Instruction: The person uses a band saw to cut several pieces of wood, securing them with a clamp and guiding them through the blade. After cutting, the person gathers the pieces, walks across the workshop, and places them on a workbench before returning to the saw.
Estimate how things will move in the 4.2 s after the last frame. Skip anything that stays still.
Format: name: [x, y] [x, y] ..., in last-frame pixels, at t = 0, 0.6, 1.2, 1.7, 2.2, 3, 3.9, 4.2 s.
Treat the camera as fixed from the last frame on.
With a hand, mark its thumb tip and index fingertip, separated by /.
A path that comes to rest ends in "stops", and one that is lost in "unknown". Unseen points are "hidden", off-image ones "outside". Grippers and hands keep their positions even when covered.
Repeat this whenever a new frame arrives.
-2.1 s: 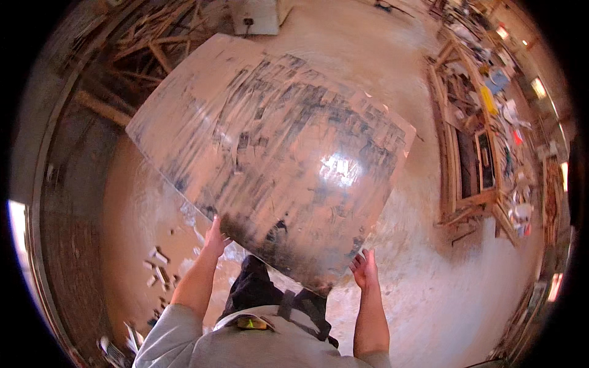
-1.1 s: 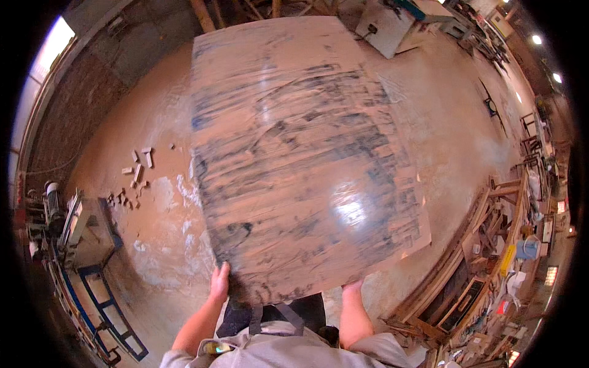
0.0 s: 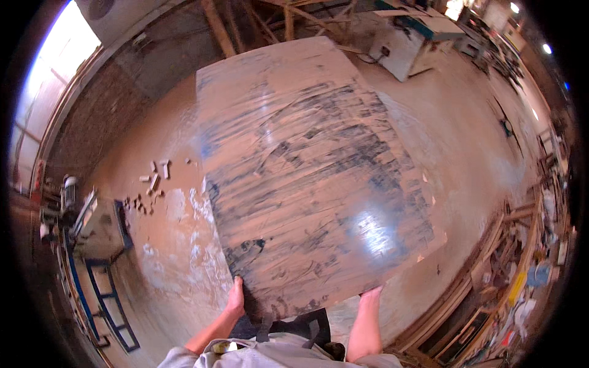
cart with large dusty board top: [311, 175] [303, 173] [296, 162] [295, 164] [201, 109] stops
left hand: [237, 278]/[247, 281] [256, 280]/[263, 286] [261, 283]/[267, 290] [194, 345]/[198, 347] [193, 336]/[199, 335] [186, 341]/[189, 342] [166, 355]/[168, 354] [173, 336]/[177, 337]
right hand: [383, 270]/[371, 262] [394, 265]/[382, 264] [373, 283]/[361, 282] [352, 278]/[340, 279] [328, 295]/[332, 290] [163, 232]/[162, 235] [84, 294]/[90, 290] [87, 294]/[90, 297]

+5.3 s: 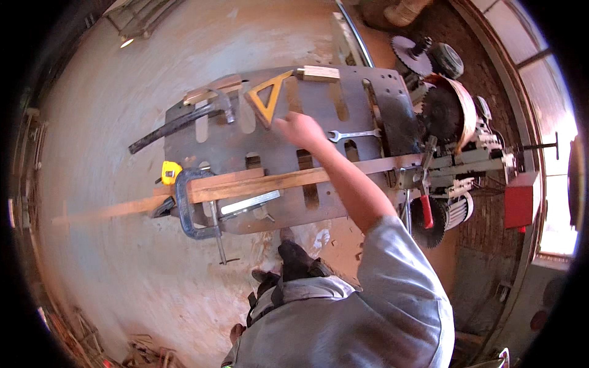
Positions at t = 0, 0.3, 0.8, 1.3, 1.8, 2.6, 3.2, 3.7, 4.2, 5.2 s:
yellow triangle square: [266, 98] [279, 100] [279, 100] [279, 100] [279, 100] [279, 100] hidden hidden hidden hidden
sliding saw table with clamped wooden fence: [290, 147] [293, 147] [314, 144] [313, 149] [308, 157] [313, 151] [324, 138] [307, 139] stops
left hand: [236, 322]/[237, 321] [229, 311]/[232, 311] [212, 298]/[214, 300] [197, 278]/[199, 280] [189, 260]/[192, 262] [200, 258]/[202, 258] [184, 286]/[188, 288] [146, 282]/[150, 282] [133, 286]/[137, 288] [56, 214]/[58, 213]
right hand: [281, 124]/[290, 126] [319, 168]/[327, 166] [311, 160]/[320, 165] [320, 163]/[328, 169] [324, 178]/[332, 184] [315, 183]/[323, 191] [366, 170]/[367, 166] [110, 222]/[105, 225] [66, 224]/[65, 228] [38, 225]/[37, 223]

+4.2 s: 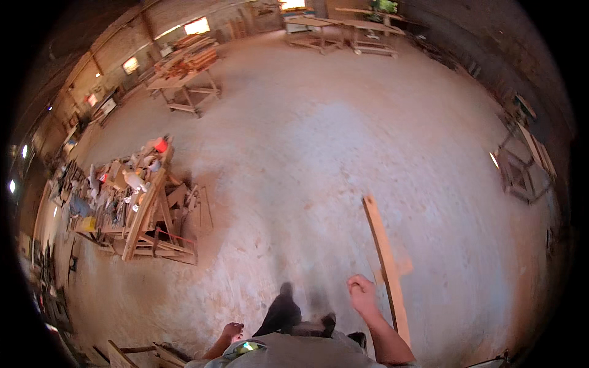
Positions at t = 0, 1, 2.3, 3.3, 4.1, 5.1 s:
left hand: [243, 326]/[242, 329] [306, 155]/[306, 155] [415, 138]/[417, 140] [490, 163]/[490, 163] [529, 205]/[527, 205] [546, 248]/[544, 248]
right hand: [354, 284]/[348, 285] [292, 116]/[294, 111] [416, 156]/[416, 159] [476, 228]/[472, 228] [516, 244]/[513, 243] [530, 270]/[528, 268]

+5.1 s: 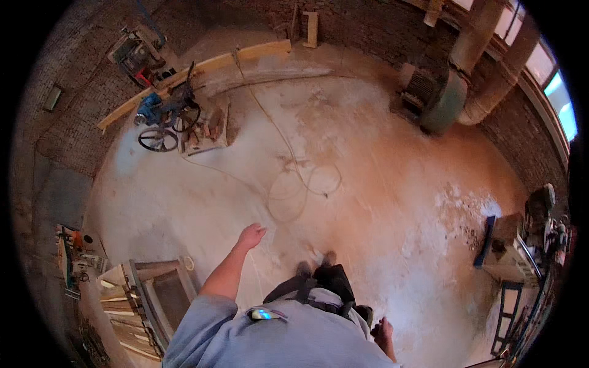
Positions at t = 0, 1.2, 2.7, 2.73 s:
left hand: [264, 231]/[259, 227] [239, 62]/[234, 62] [419, 292]/[418, 289] [420, 289]/[418, 286]
right hand: [384, 317]/[378, 321] [341, 219]/[337, 226] [492, 343]/[489, 336] [492, 352]/[492, 344]

